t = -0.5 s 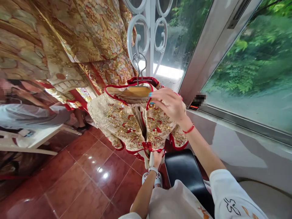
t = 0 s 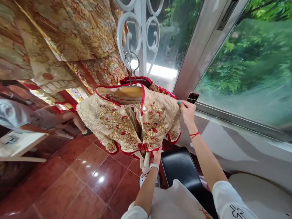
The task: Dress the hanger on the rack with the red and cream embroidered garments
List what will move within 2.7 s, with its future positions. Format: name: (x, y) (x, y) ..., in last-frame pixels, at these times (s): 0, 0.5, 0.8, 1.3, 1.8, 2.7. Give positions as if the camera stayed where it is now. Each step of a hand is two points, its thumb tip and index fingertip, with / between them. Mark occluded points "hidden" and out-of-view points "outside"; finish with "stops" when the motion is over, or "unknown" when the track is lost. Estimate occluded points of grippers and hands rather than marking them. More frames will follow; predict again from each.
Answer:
right hand: (176, 100)/(173, 101) (175, 139)/(173, 136) (147, 153)/(143, 149) (144, 146)/(144, 148) (142, 145)/(142, 147) (135, 136)/(138, 141)

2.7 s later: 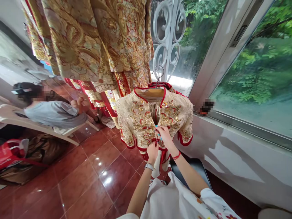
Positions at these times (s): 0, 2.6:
right hand: (154, 127)/(155, 133) (156, 122)/(158, 123)

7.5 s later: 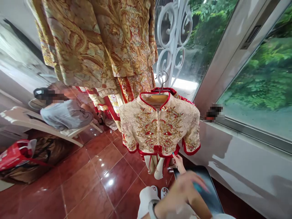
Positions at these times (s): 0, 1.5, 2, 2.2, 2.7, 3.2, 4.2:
cream embroidered jacket with red trim: (159, 126) (159, 129) (159, 128) (159, 129) (158, 128) (159, 129) (173, 128)
right hand: (171, 153)/(175, 158) (158, 112)/(161, 116) (158, 112)/(161, 121) (158, 113)/(160, 120) (159, 114)/(159, 115) (161, 119)/(161, 119) (167, 162)/(169, 166)

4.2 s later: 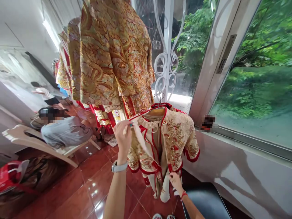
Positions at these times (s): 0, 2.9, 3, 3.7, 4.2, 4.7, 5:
cream embroidered jacket with red trim: (172, 139) (202, 191) stops
cream drawstring skirt with red trim: (154, 152) (160, 143) (159, 142) (162, 145) (162, 146) (162, 147) (161, 145)
left hand: (131, 126)/(133, 125) (165, 137)/(164, 134) (162, 150)/(164, 149) (157, 136)/(157, 130) (160, 130)/(163, 131) (158, 134)/(164, 134) (148, 133)/(148, 126)
right hand: (170, 176)/(173, 180) (212, 165)/(213, 162) (187, 151)/(186, 145) (163, 174)/(165, 182) (161, 132)/(162, 136) (165, 142)/(166, 146) (171, 142)/(178, 138)

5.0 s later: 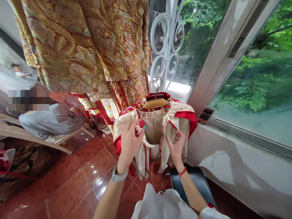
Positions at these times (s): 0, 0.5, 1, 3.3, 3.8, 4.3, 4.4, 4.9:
cream drawstring skirt with red trim: (156, 139) (156, 136) (152, 149) (240, 217) stops
wooden hanger with black arms: (156, 103) (156, 103) (163, 103) (195, 123) (208, 186) (212, 196) (213, 200) hidden
red jacket with gold embroidery: (160, 96) (160, 96) (160, 96) (160, 96) (160, 96) (161, 125) (161, 124) (157, 126)
left hand: (142, 128)/(142, 120) (128, 119)/(131, 109) (132, 122)/(140, 113) (157, 126)/(163, 123) (157, 122)/(157, 116) (157, 122)/(156, 119) (157, 121)/(157, 121) (159, 145)/(156, 148)
right hand: (167, 137)/(174, 132) (189, 105)/(186, 103) (173, 137)/(173, 137) unknown

